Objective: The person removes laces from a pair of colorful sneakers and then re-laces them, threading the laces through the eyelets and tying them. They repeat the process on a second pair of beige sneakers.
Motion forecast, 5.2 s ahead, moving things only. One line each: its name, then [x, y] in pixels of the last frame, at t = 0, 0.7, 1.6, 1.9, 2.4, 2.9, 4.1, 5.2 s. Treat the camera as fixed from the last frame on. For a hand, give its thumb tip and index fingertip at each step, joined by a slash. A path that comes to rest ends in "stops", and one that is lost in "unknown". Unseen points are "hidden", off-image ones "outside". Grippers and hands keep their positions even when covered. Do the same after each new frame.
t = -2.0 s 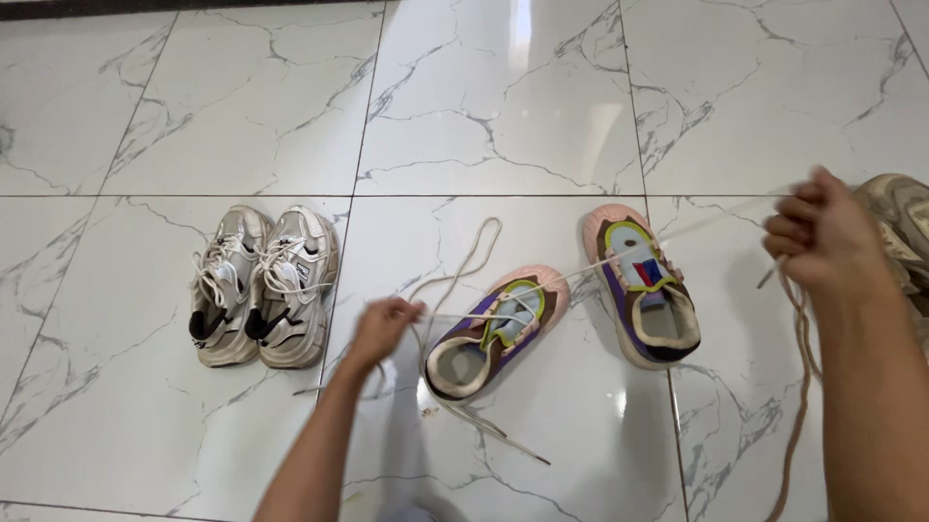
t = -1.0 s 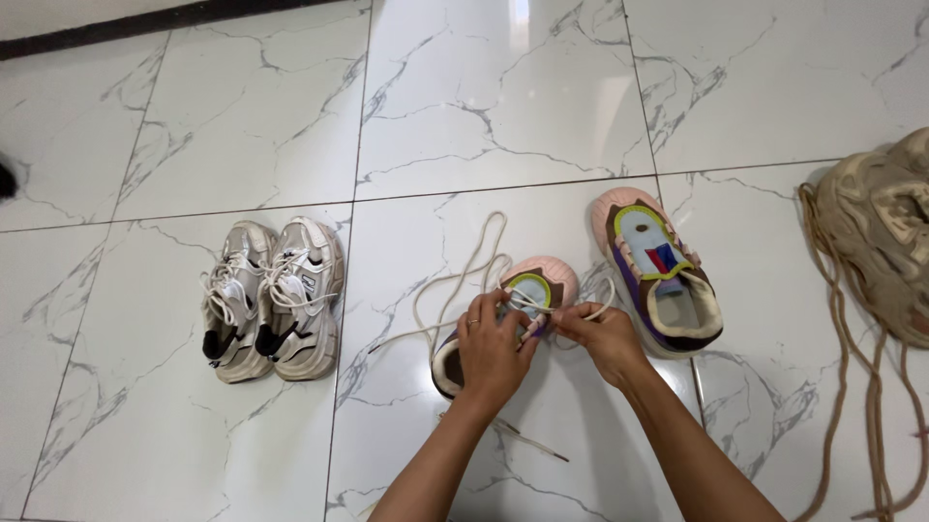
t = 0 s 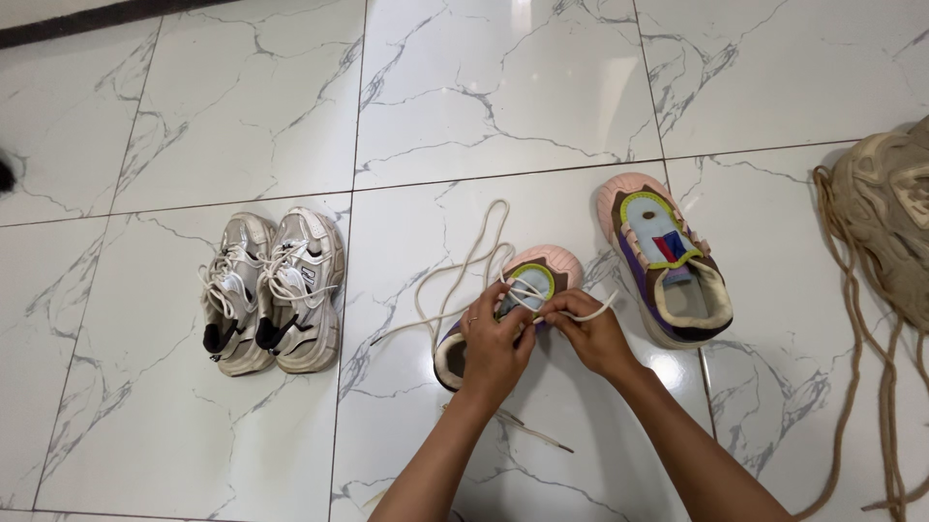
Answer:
pink and purple sneaker: [508, 318] [512, 314] [537, 333] [543, 333] [543, 328] [534, 327] [533, 331] [526, 330]
white shoelace: [530, 296] [534, 303] [521, 294] [525, 290] [520, 295] [517, 291] [524, 296] [477, 317]
left hand: [532, 330]/[529, 320] [532, 321]/[523, 315] [498, 292]/[500, 270] [493, 297]/[492, 300] [429, 436]/[435, 455] [500, 300]/[504, 298] [507, 303]/[501, 307] outside/[500, 29]
right hand: [550, 317]/[546, 312] [540, 338]/[556, 308] [528, 305]/[532, 284] [525, 252]/[520, 251] [523, 217]/[525, 199] [527, 319]/[520, 308] [524, 318]/[532, 315] [555, 273]/[547, 251]

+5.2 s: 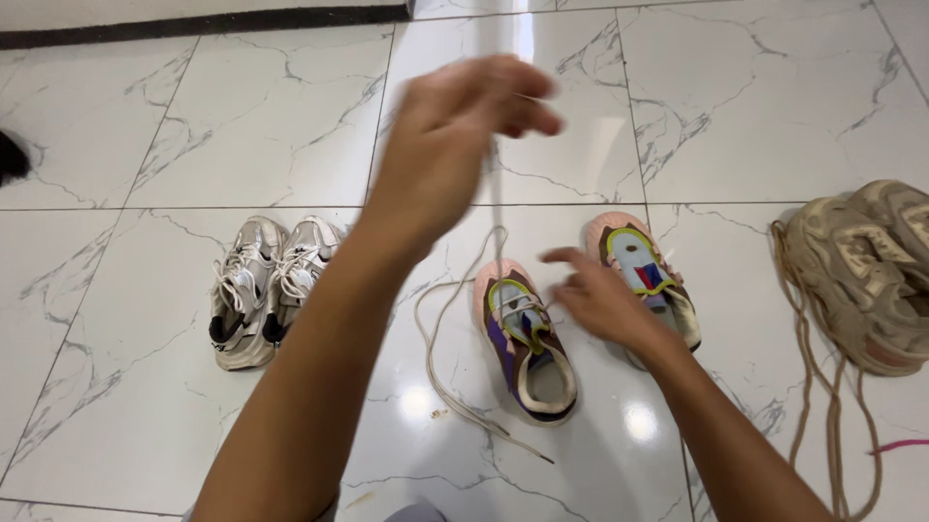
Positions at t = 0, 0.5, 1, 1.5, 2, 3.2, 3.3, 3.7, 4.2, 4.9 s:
white shoelace: [511, 297] [522, 283] [512, 318] [522, 314] [519, 300] [527, 310] [527, 310] [527, 313] [542, 311] [518, 307]
left hand: [513, 46]/[553, 79] [531, 304]/[521, 292] [390, 316]/[415, 332] [344, 307]/[356, 317] [554, 329]/[542, 338] [549, 330]/[542, 329] [551, 329]/[543, 328] [552, 333]/[538, 327] [539, 319]/[533, 316] [498, 311]/[493, 310]
right hand: [556, 293]/[550, 273] [512, 229]/[497, 278] [684, 254]/[674, 281] [871, 226]/[830, 248] [736, 167]/[651, 173] [554, 313]/[551, 298] [551, 313]/[553, 303] [547, 314]/[546, 316] [579, 335]/[569, 319] [523, 327]/[519, 292]

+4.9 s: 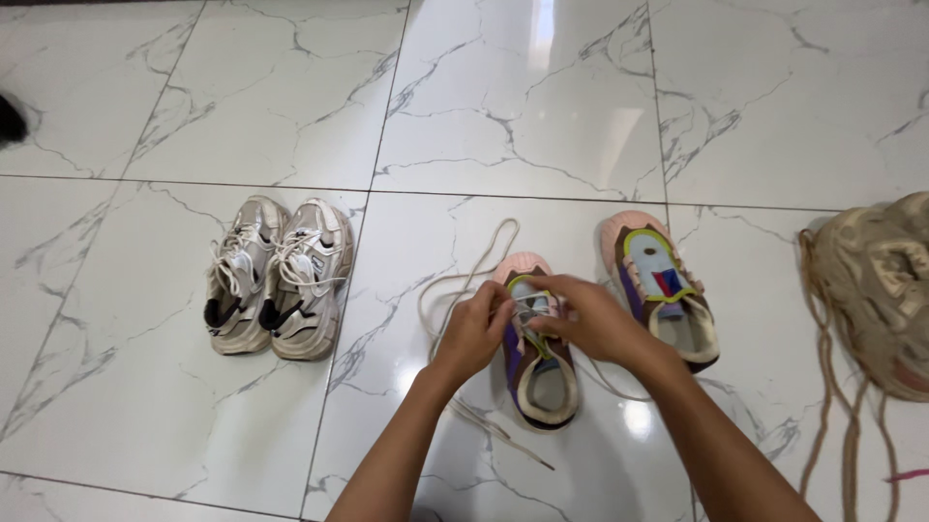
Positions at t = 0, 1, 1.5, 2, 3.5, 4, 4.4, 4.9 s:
left hand: [507, 306]/[501, 305] [490, 332]/[500, 335] [510, 319]/[514, 322] [519, 324]/[521, 333] [520, 322]/[524, 337] [520, 328]/[515, 329] [524, 329]/[523, 341] [525, 351]/[512, 330]
right hand: [534, 327]/[531, 288] [504, 268]/[506, 223] [538, 350]/[537, 337] [527, 343]/[536, 336] [533, 347]/[530, 334] [536, 354]/[539, 343] [532, 347]/[540, 339] [540, 341]/[549, 339]

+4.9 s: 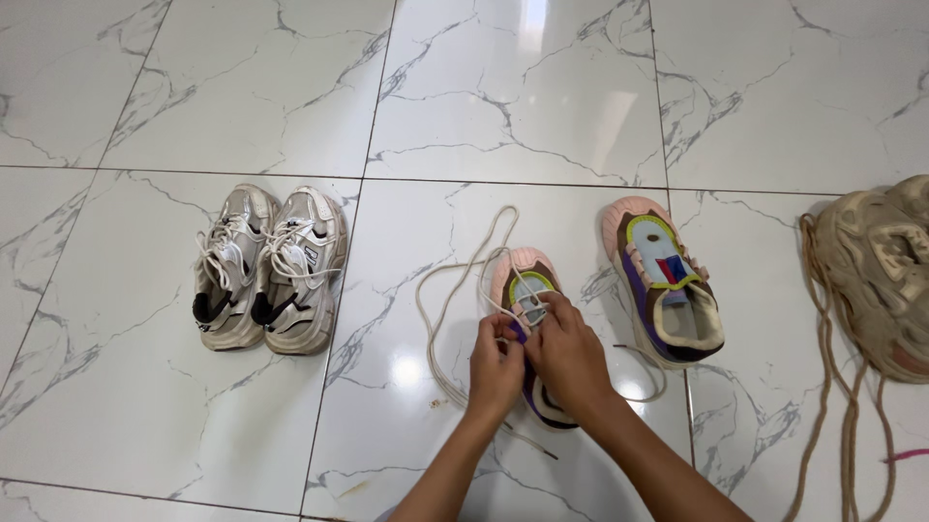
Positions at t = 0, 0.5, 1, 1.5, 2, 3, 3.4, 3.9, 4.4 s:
white shoelace: [527, 307] [542, 329] [530, 311] [537, 314] [526, 303] [532, 311] [531, 312] [530, 311] [542, 320]
left hand: [522, 343]/[508, 321] [524, 362]/[504, 313] [562, 372]/[568, 357] [575, 369]/[571, 348] [420, 281]/[428, 295] [563, 351]/[552, 344] [560, 348]/[550, 345] [555, 345]/[547, 340] [566, 402]/[569, 402]
right hand: [537, 332]/[546, 330] [893, 279]/[871, 274] [566, 359]/[566, 331] [631, 263]/[621, 288] [678, 246]/[660, 270] [572, 320]/[572, 297] [565, 325]/[567, 303] [555, 318]/[560, 330] [593, 395]/[578, 370]

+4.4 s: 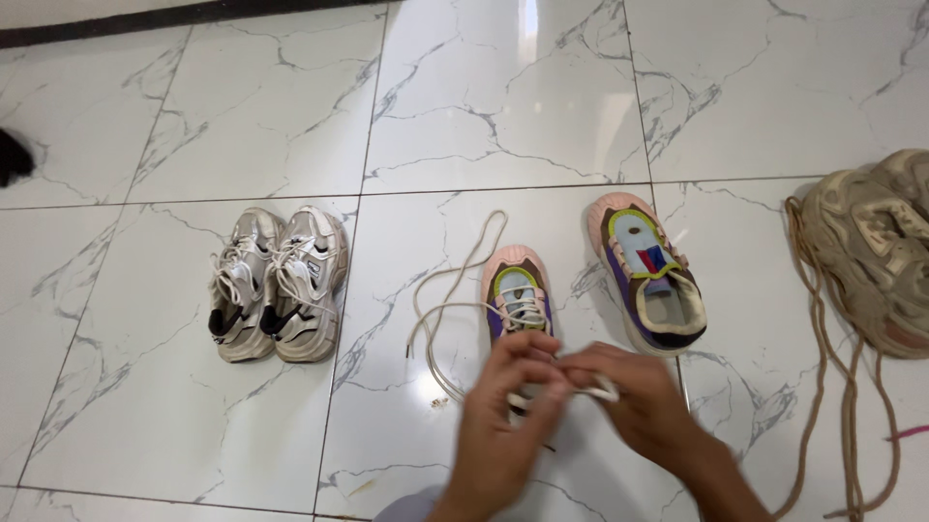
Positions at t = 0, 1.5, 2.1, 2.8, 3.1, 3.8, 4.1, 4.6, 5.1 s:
pink and purple sneaker: [520, 322] [533, 345] [531, 321] [534, 318] [536, 318] [534, 321] [533, 321] [533, 322] [521, 341]
white shoelace: [523, 313] [516, 304] [517, 289] [524, 293] [523, 293] [524, 307] stops
left hand: [547, 390]/[551, 390] [495, 306]/[514, 302] [521, 341]/[509, 321] [516, 323]/[513, 322] [516, 327]/[512, 322] [520, 326]/[513, 322] [511, 334]/[506, 328] [517, 335]/[514, 332] [448, 361]/[448, 362]
right hand: [577, 383]/[561, 359] [506, 327]/[512, 302] [523, 303]/[534, 278] [531, 302]/[543, 275] [524, 310]/[534, 292] [528, 315]/[522, 309] [523, 315]/[520, 311] [527, 324]/[521, 322] [571, 337]/[582, 319]

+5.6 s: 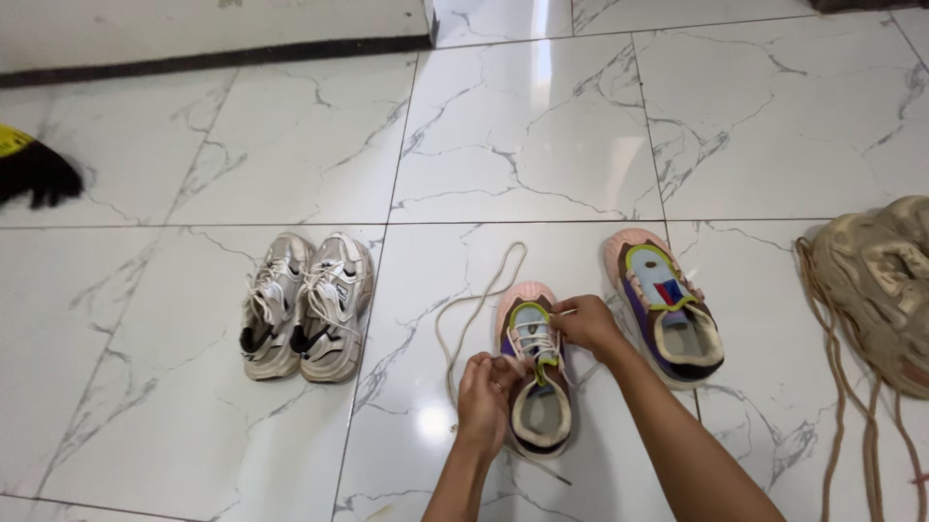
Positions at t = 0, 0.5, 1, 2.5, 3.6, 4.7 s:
white shoelace: [533, 342] [515, 339] [519, 353] [523, 337] [519, 346] [518, 331]
left hand: [485, 362]/[495, 359] [475, 353]/[489, 358] [459, 328]/[475, 334] [510, 285]/[521, 284] [500, 359]/[497, 355] [513, 329]/[526, 320]
right hand: [549, 321]/[550, 315] [510, 323]/[497, 307] [574, 364]/[567, 378] [522, 288]/[529, 281] [541, 363]/[550, 358] [525, 325]/[516, 323]

